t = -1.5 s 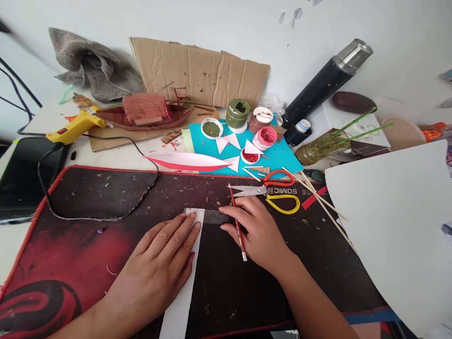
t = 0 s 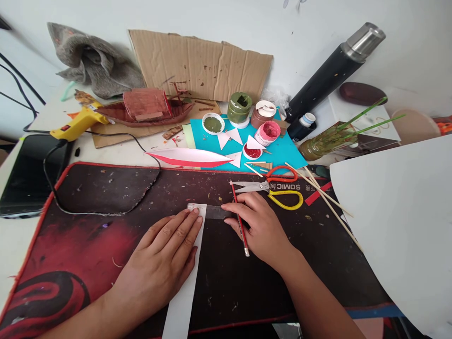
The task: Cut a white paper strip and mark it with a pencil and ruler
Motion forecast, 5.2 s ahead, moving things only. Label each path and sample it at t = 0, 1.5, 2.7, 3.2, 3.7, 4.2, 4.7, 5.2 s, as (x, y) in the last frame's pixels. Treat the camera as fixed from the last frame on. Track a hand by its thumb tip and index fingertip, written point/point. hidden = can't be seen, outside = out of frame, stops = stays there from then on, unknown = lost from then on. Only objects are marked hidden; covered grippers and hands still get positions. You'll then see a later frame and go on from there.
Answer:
red pencil: (239, 218) (240, 218) (246, 219) (254, 222) (236, 200) (231, 202) stops
right hand: (226, 216)/(220, 208) (226, 216)/(221, 208) (234, 210)/(224, 206) (235, 214)/(220, 219) (223, 186)/(213, 204) (213, 190)/(209, 209) stops

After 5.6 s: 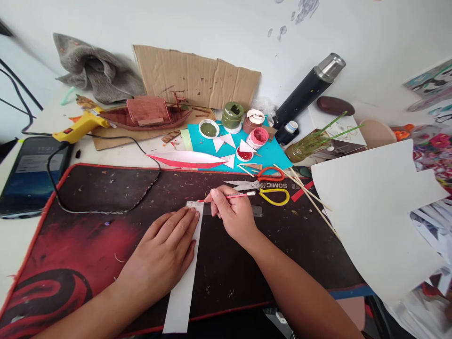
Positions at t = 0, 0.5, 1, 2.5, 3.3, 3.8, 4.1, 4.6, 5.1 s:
white paper strip: (188, 263) (188, 262) (188, 262) (191, 259) (202, 249) (204, 249) (210, 247) (217, 249) (217, 249)
clear plastic ruler: (224, 209) (224, 208) (225, 209) (232, 209) (234, 209) (236, 211) (237, 211) (235, 211) (232, 221)
red pencil: (227, 197) (225, 198) (226, 198) (254, 219) (256, 222) (257, 222) (256, 221) (254, 222) (252, 237)
left hand: (194, 238)/(205, 212) (194, 238)/(205, 214) (193, 238)/(203, 215) (198, 274)/(211, 254) (207, 259)/(219, 238) (200, 259)/(217, 234) (193, 263)/(213, 242) (211, 263)/(217, 239) (213, 262)/(217, 239)
right hand: (211, 187)/(206, 204) (209, 189)/(206, 205) (210, 188)/(206, 204) (247, 214)/(238, 206) (248, 216)/(242, 209) (249, 214)/(242, 209) (248, 214)/(242, 209) (247, 217)/(240, 210) (242, 229)/(236, 224)

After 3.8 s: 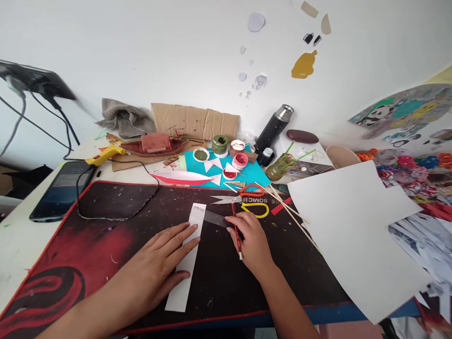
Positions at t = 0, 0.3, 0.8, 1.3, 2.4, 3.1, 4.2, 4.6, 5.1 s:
white paper strip: (188, 254) (194, 254) (200, 257) (200, 256) (196, 258) (174, 258) (190, 262) (202, 263) (203, 263)
clear plastic ruler: (219, 220) (220, 221) (218, 221) (215, 229) (207, 234) (213, 226) (212, 229) (217, 231) (217, 228)
red pencil: (237, 231) (236, 230) (234, 231) (231, 243) (230, 245) (233, 243) (231, 242) (232, 241) (235, 240)
left hand: (184, 265)/(200, 240) (177, 271)/(196, 248) (194, 269)/(201, 247) (195, 268)/(201, 247) (188, 262)/(208, 253) (162, 251)/(183, 254) (188, 266)/(198, 266) (203, 263)/(214, 257) (202, 218)/(206, 213)
right hand: (230, 224)/(224, 219) (230, 224)/(224, 219) (229, 226)/(222, 220) (223, 237)/(217, 232) (220, 241)/(216, 234) (226, 236)/(221, 234) (221, 238)/(218, 232) (225, 235)/(221, 230) (227, 234)/(223, 230)

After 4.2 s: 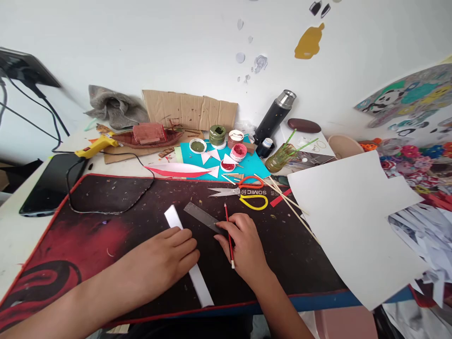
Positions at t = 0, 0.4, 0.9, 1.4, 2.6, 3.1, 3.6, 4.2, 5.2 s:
white paper strip: (188, 254) (199, 255) (201, 255) (201, 253) (196, 246) stops
clear plastic ruler: (210, 221) (215, 223) (215, 220) (219, 219) (204, 228) (200, 231) (197, 233) stops
red pencil: (229, 234) (231, 233) (233, 232) (236, 231) (221, 242) (218, 242) stops
left hand: (185, 258)/(196, 258) (200, 255)/(211, 249) (200, 211)/(203, 206) (205, 207)/(208, 206) (186, 235)/(193, 217) (185, 236)/(195, 221) (183, 238)/(193, 223) (184, 236)/(193, 220) (184, 235)/(192, 218)
right hand: (218, 231)/(216, 225) (223, 227)/(219, 223) (225, 227)/(221, 223) (230, 224)/(226, 223) (213, 232)/(208, 232) (209, 233)/(204, 233) (206, 235)/(204, 234) stops

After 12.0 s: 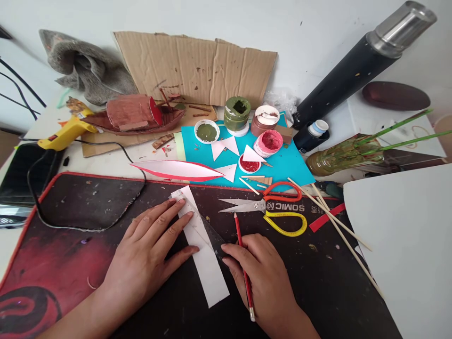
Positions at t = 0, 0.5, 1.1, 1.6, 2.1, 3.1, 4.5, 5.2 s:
red pencil: (244, 265) (245, 264) (248, 266) (274, 293) (236, 213) (227, 206) (207, 197) (214, 211)
right hand: (230, 252)/(222, 248) (231, 251)/(222, 247) (233, 253)/(224, 249) (247, 277)/(227, 267) (215, 199)/(209, 212) (206, 194)/(207, 207) (186, 188)/(190, 201) (195, 199)/(203, 223)

